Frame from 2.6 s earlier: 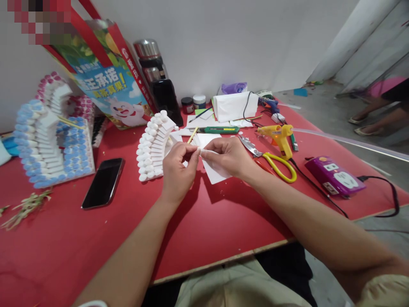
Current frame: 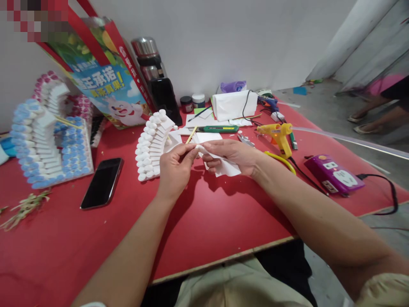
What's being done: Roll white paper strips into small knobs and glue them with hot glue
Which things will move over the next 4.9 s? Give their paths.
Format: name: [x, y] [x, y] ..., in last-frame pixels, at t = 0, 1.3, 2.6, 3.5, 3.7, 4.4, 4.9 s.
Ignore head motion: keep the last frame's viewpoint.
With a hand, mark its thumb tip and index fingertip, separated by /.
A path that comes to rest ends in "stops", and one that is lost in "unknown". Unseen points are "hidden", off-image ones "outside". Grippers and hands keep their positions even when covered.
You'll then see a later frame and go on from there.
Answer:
white paper strip rolled into a knob: [216, 161] [207, 159] [205, 155] [206, 158] [205, 157] [205, 154] [212, 156]

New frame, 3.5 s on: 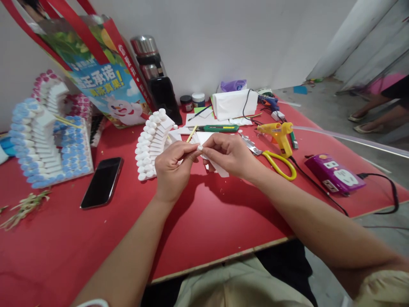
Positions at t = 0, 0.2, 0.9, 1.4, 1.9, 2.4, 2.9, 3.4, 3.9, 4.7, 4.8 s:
white paper strip rolled into a knob: [206, 158] [205, 156] [205, 153] [213, 155] [205, 151] [201, 148] [204, 152] [202, 152] [208, 152] [197, 147] [197, 148]
right hand: [201, 151]/[204, 156] [200, 153]/[204, 157] [201, 148]/[209, 155] [204, 142]/[204, 151] [199, 150]/[209, 153] [199, 147]/[206, 153] [202, 151]/[209, 155] [204, 155]/[210, 159] [207, 141]/[201, 151] [199, 148]/[204, 156] [199, 148]/[208, 156]

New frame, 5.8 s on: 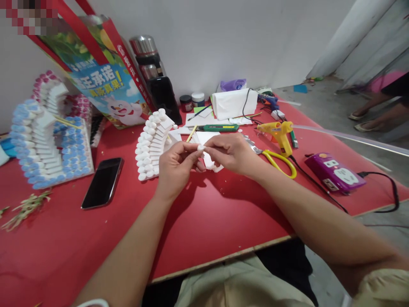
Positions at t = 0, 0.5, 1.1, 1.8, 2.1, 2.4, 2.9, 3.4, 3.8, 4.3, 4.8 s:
left hand: [204, 151]/[201, 149] [204, 152]/[203, 146] [206, 159]/[199, 155] [206, 158]/[199, 153] [210, 162]/[198, 157] [205, 155]/[202, 149] [205, 151]/[202, 148] [206, 153]/[203, 147] [197, 150]/[200, 150] [201, 153]/[200, 153] [204, 154]/[205, 159]
right hand: [206, 150]/[206, 158] [205, 148]/[208, 153] [205, 157]/[206, 161] [202, 155]/[207, 160] [204, 160]/[207, 164] [203, 153]/[206, 160] [204, 151]/[207, 157] [203, 154]/[207, 159] [208, 132]/[211, 147] [209, 157]/[202, 150] [211, 155]/[207, 157]

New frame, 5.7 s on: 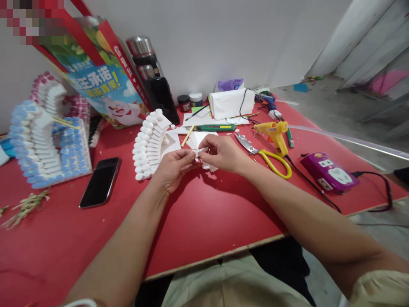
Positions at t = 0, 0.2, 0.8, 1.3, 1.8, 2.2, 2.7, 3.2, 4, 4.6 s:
right hand: [200, 155]/[203, 153] [201, 155]/[204, 155] [197, 155]/[203, 155] [200, 157]/[203, 161] [203, 156]/[206, 159] [199, 159]/[203, 157] [196, 159]/[201, 157] [194, 153]/[199, 156] [197, 156]/[204, 157] [201, 140]/[206, 143]

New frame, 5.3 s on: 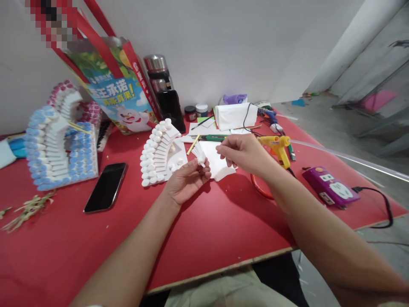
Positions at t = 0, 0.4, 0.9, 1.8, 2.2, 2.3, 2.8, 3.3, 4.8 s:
white paper strip rolled into a knob: [199, 155] [184, 175] [192, 168] [190, 151] [192, 151] [194, 151] [195, 154] stops
yellow hot glue gun: [277, 145] [277, 145] [277, 145] [241, 119] [232, 146] [230, 148] [227, 151] stops
left hand: [201, 161]/[203, 162] [182, 172]/[187, 181] [192, 169]/[195, 173] [191, 153]/[190, 153] [195, 154]/[192, 155] [196, 154]/[193, 156] [197, 155]/[195, 156] stops
right hand: [216, 149]/[224, 158] [260, 170]/[269, 177] [283, 158]/[288, 155] [232, 139]/[232, 139] [224, 151]/[227, 164] [222, 153]/[227, 165] [218, 158]/[226, 168] [217, 161]/[220, 166] [217, 160]/[219, 164]

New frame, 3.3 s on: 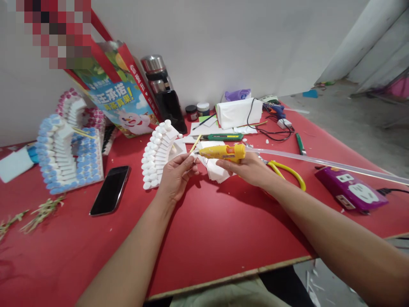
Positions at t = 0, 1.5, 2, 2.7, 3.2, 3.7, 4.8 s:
yellow hot glue gun: [226, 153] [227, 153] [227, 155] [229, 151] [263, 128] [278, 137] [276, 140]
right hand: [217, 162]/[222, 167] [217, 162]/[221, 165] [217, 162]/[222, 167] [219, 159]/[223, 163] [250, 133]/[257, 148] [266, 141]/[279, 152] [211, 159]/[205, 156]

